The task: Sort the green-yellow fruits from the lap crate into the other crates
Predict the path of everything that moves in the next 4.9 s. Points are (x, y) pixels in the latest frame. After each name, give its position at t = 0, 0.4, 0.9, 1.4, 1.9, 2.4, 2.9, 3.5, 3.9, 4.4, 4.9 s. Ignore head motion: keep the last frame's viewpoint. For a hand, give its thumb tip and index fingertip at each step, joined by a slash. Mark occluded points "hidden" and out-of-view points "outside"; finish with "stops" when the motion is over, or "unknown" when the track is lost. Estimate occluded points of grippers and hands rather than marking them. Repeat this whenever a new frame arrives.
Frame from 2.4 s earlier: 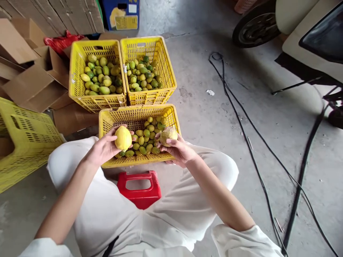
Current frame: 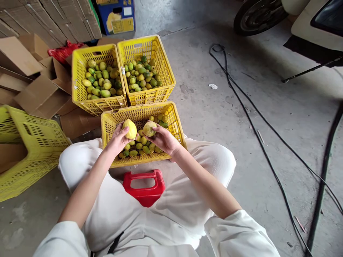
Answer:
bright yellow lemon: (129, 129) (130, 132) (129, 130) (128, 131) (126, 128) (133, 126) (121, 135) (132, 133) (130, 134) (131, 131) (132, 131)
left hand: (130, 127)/(130, 122) (126, 128)/(131, 124) (127, 126)/(130, 123) (131, 128)/(132, 122) (132, 127)/(130, 116) (131, 125)/(132, 120) (119, 121)/(124, 127) (133, 127)/(135, 126) (133, 128)/(136, 125) (133, 127)/(131, 120) (132, 127)/(132, 123)

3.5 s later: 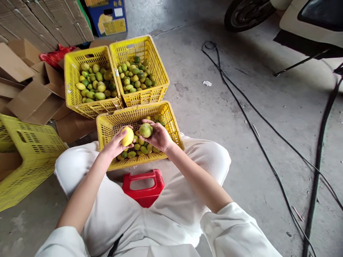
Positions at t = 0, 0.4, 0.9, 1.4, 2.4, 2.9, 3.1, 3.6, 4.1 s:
left hand: (128, 130)/(130, 128) (127, 130)/(130, 127) (127, 130)/(126, 122) (126, 129)/(126, 126) (128, 131)/(130, 125) (124, 126)/(127, 125) (128, 131)/(127, 127) (119, 124)/(121, 123) (118, 127)/(122, 124)

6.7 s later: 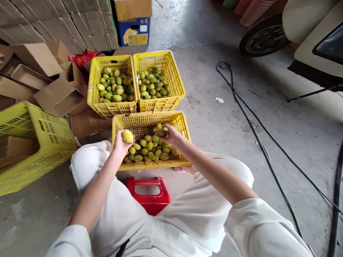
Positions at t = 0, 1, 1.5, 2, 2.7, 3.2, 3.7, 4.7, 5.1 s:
bright yellow lemon: (127, 136) (130, 148) (115, 122) (101, 95) stops
large green lemon: hidden hidden (133, 145) (133, 145) (133, 145) (133, 145) (136, 141) (149, 127) (151, 126)
small pale yellow lemon: hidden hidden hidden hidden hidden hidden (153, 150) (172, 138) (177, 131)
left hand: (123, 130)/(127, 130) (127, 141)/(129, 136) (112, 108)/(120, 111) (134, 154)/(130, 150) (132, 160)/(132, 148) (128, 157)/(132, 148) unknown

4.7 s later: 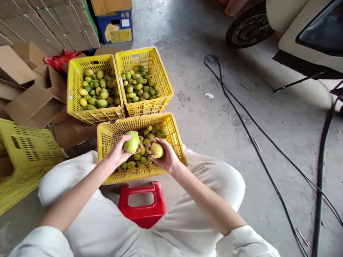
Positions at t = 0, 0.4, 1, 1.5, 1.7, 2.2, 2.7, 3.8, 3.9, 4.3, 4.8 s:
large green lemon: (131, 141) (134, 139) (137, 139) (134, 138) (130, 139) (135, 137) (137, 136) (133, 140) (132, 140) (129, 138) (132, 142)
small pale yellow lemon: (157, 150) (162, 142) (162, 138) (158, 135) (163, 138) (155, 138) (158, 136) (161, 141) (160, 138) (162, 140) (159, 135)
left hand: (133, 135)/(135, 134) (134, 133)/(137, 131) (134, 133)/(139, 131) (129, 129)/(137, 128) (130, 129)/(137, 131) (132, 128)/(139, 129) (130, 130)/(136, 126) (134, 131)/(137, 131) (133, 127)/(138, 132) (128, 126)/(134, 130) (132, 130)/(134, 130)
right hand: (155, 138)/(152, 140) (158, 139)/(156, 134) (160, 134)/(158, 131) (164, 135)/(157, 128) (161, 134)/(156, 132) (160, 137)/(151, 130) (163, 128)/(157, 127) (160, 129)/(157, 132) (163, 128)/(158, 129) (159, 134)/(159, 132) (164, 131)/(160, 128)

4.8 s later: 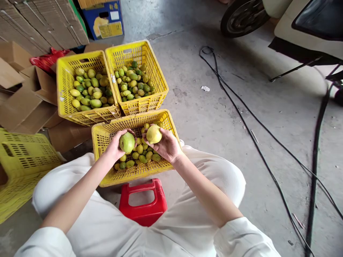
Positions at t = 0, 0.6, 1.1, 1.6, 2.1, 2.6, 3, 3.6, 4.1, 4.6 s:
large green lemon: (127, 143) (126, 135) (125, 143) (129, 141) (126, 136) (129, 139) (129, 144) (127, 141) (127, 139) (130, 136)
small pale yellow lemon: (154, 134) (154, 131) (157, 135) (160, 141) (159, 135) (151, 131) (158, 136) (161, 132) (162, 131) (156, 130)
left hand: (127, 131)/(128, 131) (122, 127)/(128, 125) (126, 131)/(126, 132) (132, 134)/(132, 131) (121, 129)/(126, 126) (123, 132)/(131, 128) (130, 132)/(135, 135) (127, 128)/(131, 131) (126, 128)/(132, 129) (124, 131)/(131, 126)
right hand: (159, 129)/(155, 126) (158, 128)/(156, 124) (158, 125)/(155, 126) (154, 126)/(156, 131) (157, 126)/(154, 125) (156, 128)/(154, 122) (156, 128)/(155, 127) (161, 124)/(160, 123) (162, 123)/(159, 123) (163, 126)/(157, 121)

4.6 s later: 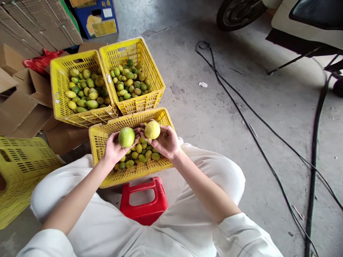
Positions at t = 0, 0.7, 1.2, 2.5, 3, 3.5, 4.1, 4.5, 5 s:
large green lemon: (126, 137) (128, 139) (127, 140) (125, 138) (124, 140) (122, 136) (119, 137) (125, 136) (126, 140)
left hand: (121, 132)/(127, 126) (123, 128)/(128, 128) (120, 132)/(128, 129) (121, 131)/(125, 128) (123, 130)/(127, 130) (120, 126)/(126, 123) (116, 126)/(124, 123) (116, 131)/(123, 123) (120, 132)/(128, 129)
right hand: (159, 126)/(153, 121) (158, 123)/(155, 120) (158, 125)/(153, 118) (158, 126)/(153, 122) (153, 124)/(152, 126) (152, 125)/(148, 122) (154, 126)/(150, 120) (153, 128)/(148, 123) (147, 134)/(149, 127)

